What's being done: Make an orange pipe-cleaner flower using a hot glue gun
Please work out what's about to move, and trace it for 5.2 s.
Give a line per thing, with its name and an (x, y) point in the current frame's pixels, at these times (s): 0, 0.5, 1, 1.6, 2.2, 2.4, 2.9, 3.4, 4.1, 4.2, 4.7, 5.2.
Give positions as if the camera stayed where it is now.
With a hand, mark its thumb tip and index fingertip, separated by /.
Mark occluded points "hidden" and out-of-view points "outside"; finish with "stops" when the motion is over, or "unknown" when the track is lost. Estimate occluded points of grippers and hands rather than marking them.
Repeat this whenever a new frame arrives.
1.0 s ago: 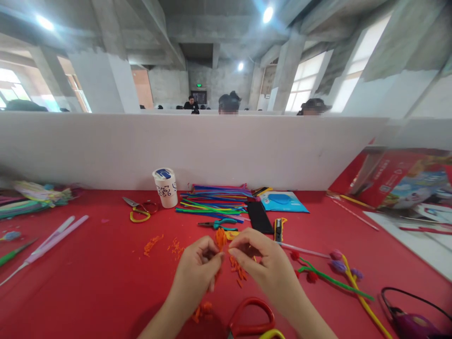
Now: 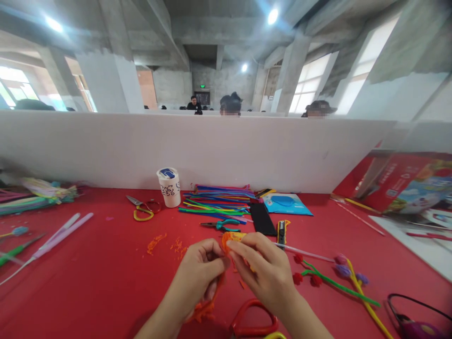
orange pipe-cleaner flower: (226, 244) (226, 243) (226, 237) (215, 227) (206, 222) (204, 221) (204, 220) (205, 221) (205, 221) (205, 220) (205, 221) (209, 223)
yellow hot glue gun: (239, 235) (239, 235) (239, 235) (244, 241) (253, 216) (252, 235) (257, 242) (251, 243) (248, 246) (248, 245) (250, 240) (246, 240)
left hand: (229, 260)/(223, 264) (229, 259)/(223, 267) (227, 251)/(221, 260) (219, 239)/(214, 249) (210, 233)/(205, 241) (208, 232)/(202, 239) (208, 231)/(203, 239) (209, 232)/(202, 241) (210, 231)/(203, 239) (209, 231)/(203, 239) (207, 230)/(203, 239) (212, 233)/(207, 241)
right hand: (238, 254)/(228, 245) (237, 254)/(226, 245) (238, 250)/(233, 251) (244, 241)/(249, 249) (253, 222)/(251, 223) (252, 243)/(246, 241) (241, 248)/(241, 252) (237, 250)/(243, 260) (238, 253)/(242, 265) (237, 251)/(246, 267) (245, 243)/(247, 247) (238, 272)/(231, 270)

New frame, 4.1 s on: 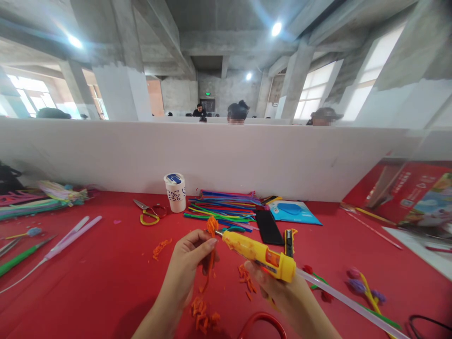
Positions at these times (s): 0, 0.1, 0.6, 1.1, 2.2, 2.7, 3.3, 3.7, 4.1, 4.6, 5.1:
orange pipe-cleaner flower: (213, 228) (212, 227) (212, 227) (216, 230) (222, 235) (231, 241) (226, 237) (235, 245) (237, 251) stops
yellow hot glue gun: (261, 254) (261, 253) (258, 249) (252, 243) stops
left hand: (217, 238)/(210, 246) (216, 238)/(210, 246) (214, 237)/(211, 246) (219, 240)/(214, 249) (224, 244)/(220, 252) (234, 252)/(232, 259) (229, 248)/(225, 254) (239, 257)/(234, 266) (242, 265)/(237, 272) (239, 265)/(235, 270) (239, 264)/(234, 270)
right hand: (246, 261)/(250, 275) (245, 260)/(254, 276) (251, 252)/(253, 255) (244, 282)/(237, 279) (232, 288)/(227, 286) (247, 273)/(243, 273) (240, 259)/(241, 260) (248, 255)/(248, 259) (246, 253)/(245, 257) (244, 258)/(236, 251) (243, 258)/(238, 249)

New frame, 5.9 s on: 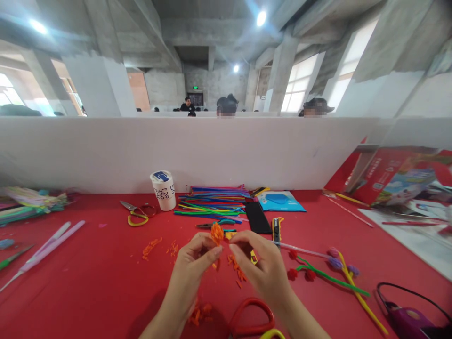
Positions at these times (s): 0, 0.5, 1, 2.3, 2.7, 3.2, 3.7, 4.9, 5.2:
orange pipe-cleaner flower: (217, 234) (209, 234) (210, 231) (199, 225) (199, 225) (199, 224) (199, 225) (195, 223) (203, 225)
yellow hot glue gun: (249, 247) (249, 247) (243, 242) (234, 241) (231, 243) (227, 243) (221, 242) (247, 226) (242, 236)
left hand: (222, 250)/(218, 257) (215, 244)/(212, 251) (216, 242)/(214, 251) (205, 235)/(202, 247) (203, 234)/(200, 246) (203, 235)/(200, 247) (204, 234)/(200, 245) (198, 231)/(199, 237) (204, 234)/(206, 241)
right hand: (231, 249)/(228, 249) (218, 260)/(219, 271) (245, 247)/(248, 243) (236, 250)/(246, 266) (234, 250)/(245, 268) (233, 252)/(242, 269) (235, 252)/(237, 266) (242, 235)/(245, 250) (241, 245)/(243, 241)

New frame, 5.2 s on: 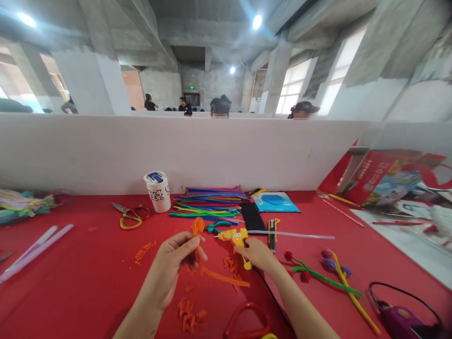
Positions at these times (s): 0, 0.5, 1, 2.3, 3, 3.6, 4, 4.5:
orange pipe-cleaner flower: (198, 228) (200, 231) (214, 242) (220, 249) (208, 238) (206, 253) (210, 250) (210, 246)
left hand: (199, 238)/(202, 244) (202, 239)/(203, 248) (218, 251)/(217, 263) (227, 263)/(227, 274) (215, 251)/(214, 252) (216, 263)/(213, 261) (219, 267)/(217, 259) (214, 254)/(215, 263)
right hand: (236, 246)/(239, 243) (232, 286)/(230, 284) (239, 248)/(233, 252) (233, 261)/(227, 251) (209, 266)/(210, 273) (209, 273)/(209, 281) (212, 274)/(213, 282) (213, 277)/(209, 285)

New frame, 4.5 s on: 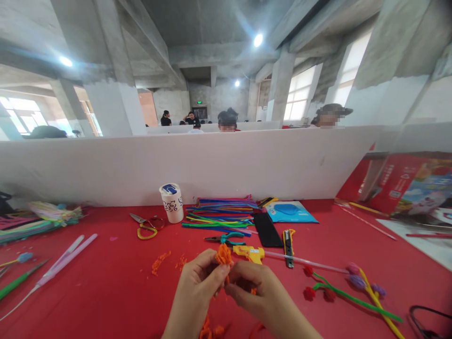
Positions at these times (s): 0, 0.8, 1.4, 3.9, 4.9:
orange pipe-cleaner flower: (225, 256) (226, 251) (223, 247) (202, 235) (219, 243)
left hand: (230, 265)/(231, 273) (232, 262)/(233, 275) (226, 256)/(227, 263) (205, 244)/(202, 252) (221, 252)/(219, 258)
right hand: (229, 289)/(225, 296) (229, 280)/(229, 293) (253, 255)/(255, 253) unknown

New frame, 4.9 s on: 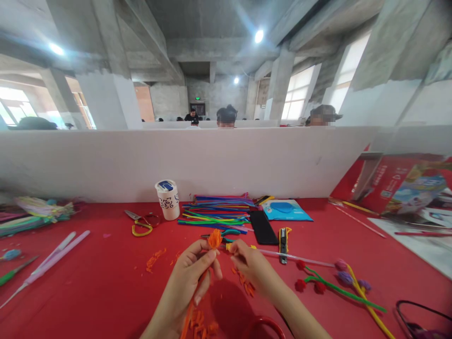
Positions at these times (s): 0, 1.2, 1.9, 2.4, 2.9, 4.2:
orange pipe-cleaner flower: (215, 241) (232, 254) (229, 252) (231, 254) (232, 255) (233, 271)
left hand: (217, 249)/(215, 256) (229, 263)/(229, 273) (230, 261)/(228, 272) (231, 263)/(229, 273) (231, 265)/(230, 276) (236, 282)/(234, 285)
right hand: (236, 257)/(230, 258) (245, 260)/(243, 263) (237, 264)/(233, 260) (243, 269)/(236, 265) (245, 272)/(239, 266) (242, 302)/(236, 302)

